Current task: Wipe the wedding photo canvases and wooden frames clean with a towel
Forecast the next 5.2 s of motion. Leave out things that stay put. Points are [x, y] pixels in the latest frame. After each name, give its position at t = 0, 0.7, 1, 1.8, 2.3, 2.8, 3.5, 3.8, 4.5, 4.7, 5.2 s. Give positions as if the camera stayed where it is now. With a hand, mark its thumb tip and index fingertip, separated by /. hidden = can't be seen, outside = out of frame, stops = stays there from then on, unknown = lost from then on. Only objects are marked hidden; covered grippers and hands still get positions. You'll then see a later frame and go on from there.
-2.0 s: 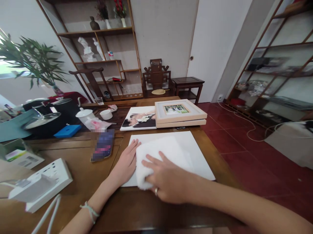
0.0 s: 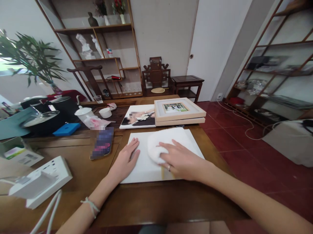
white folded towel: [169, 146] [163, 153] [149, 138] [193, 147] [189, 139] [198, 164] [193, 153] [200, 173] [195, 155] [204, 176] [184, 138]
left hand: [141, 150]/[142, 142] [138, 150]/[142, 144] [137, 150]/[144, 148] [138, 150]/[141, 143] stops
right hand: [163, 164]/[162, 164] [157, 174]/[148, 169] [138, 141]/[137, 140] [194, 167]/[187, 168] [180, 154]/[180, 155] [199, 191]/[190, 192] [193, 177]/[190, 181] [209, 206]/[193, 205] [191, 171]/[186, 175] [206, 210]/[199, 215] [172, 149]/[166, 147]

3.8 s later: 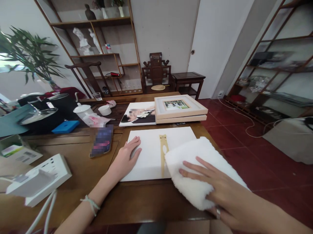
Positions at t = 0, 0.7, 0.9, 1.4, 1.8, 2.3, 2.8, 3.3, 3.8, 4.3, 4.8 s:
white folded towel: [202, 171] [197, 153] [206, 174] [185, 135] [186, 166] [176, 133] [176, 131] [192, 134] [156, 133] [168, 164] [166, 139]
right hand: [211, 204]/[195, 204] [193, 169]/[188, 173] [208, 209]/[201, 213] [173, 146]/[167, 145] [174, 195]/[175, 194] [162, 143]/[160, 143] [164, 138]/[163, 141] [181, 138]/[180, 142] [144, 148]/[142, 146] [160, 197]/[155, 191] [159, 159]/[155, 157]

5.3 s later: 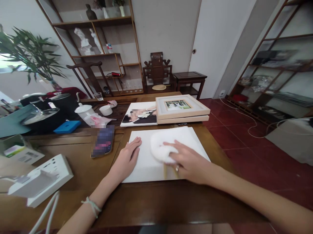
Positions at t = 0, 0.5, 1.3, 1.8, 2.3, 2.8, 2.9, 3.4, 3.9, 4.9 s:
white folded towel: [173, 146] [188, 163] [190, 137] [201, 166] [191, 131] [204, 172] [200, 159] [188, 130] [203, 167] [201, 161]
right hand: [171, 163]/[165, 163] [178, 195]/[178, 194] [185, 153]/[181, 154] [206, 197]/[200, 199] [185, 141]/[183, 143] [211, 205]/[205, 211] [203, 185]/[200, 190] [180, 140]/[176, 141] [206, 197]/[202, 204] [191, 169]/[192, 177]

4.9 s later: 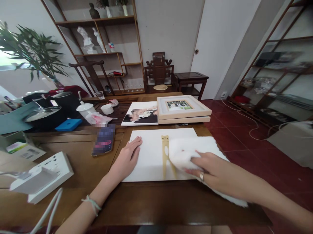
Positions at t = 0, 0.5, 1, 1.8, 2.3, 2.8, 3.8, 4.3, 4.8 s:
white folded towel: [202, 162] [190, 132] [197, 151] [193, 147] [189, 139] [181, 152] [167, 136] [165, 140] [161, 145]
right hand: [191, 170]/[192, 178] [186, 142]/[186, 145] [203, 173]/[206, 179] [191, 166]/[192, 171] [174, 146]/[173, 150] [176, 178]/[168, 179] [157, 152]/[155, 153] [153, 154]/[152, 151] [150, 167]/[148, 164]

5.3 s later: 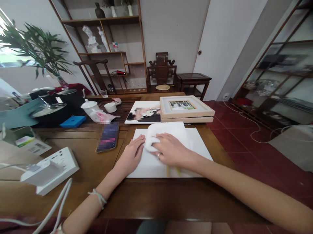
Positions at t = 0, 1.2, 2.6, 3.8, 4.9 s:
white folded towel: [166, 138] [164, 131] [169, 134] [165, 174] [176, 171]
left hand: [143, 146]/[148, 141] [141, 143]/[142, 133] [144, 144]/[147, 139] [138, 139]/[144, 134] [146, 147]/[149, 140]
right hand: [154, 152]/[153, 150] [155, 143]/[151, 142] [161, 150]/[155, 147] [157, 215]/[153, 205] [172, 209]/[165, 203]

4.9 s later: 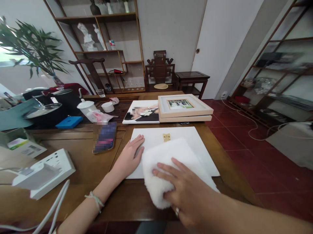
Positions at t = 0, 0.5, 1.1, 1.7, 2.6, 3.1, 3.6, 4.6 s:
white folded towel: [175, 171] [172, 136] [179, 153] [199, 168] [212, 178] [202, 142] [211, 166] [202, 143]
right hand: [171, 210]/[163, 204] [171, 152]/[164, 151] [184, 176]/[174, 177] [197, 200]/[185, 197] [199, 208]/[201, 211] [199, 156]/[196, 159] [214, 191]/[208, 199] [202, 162]/[200, 167]

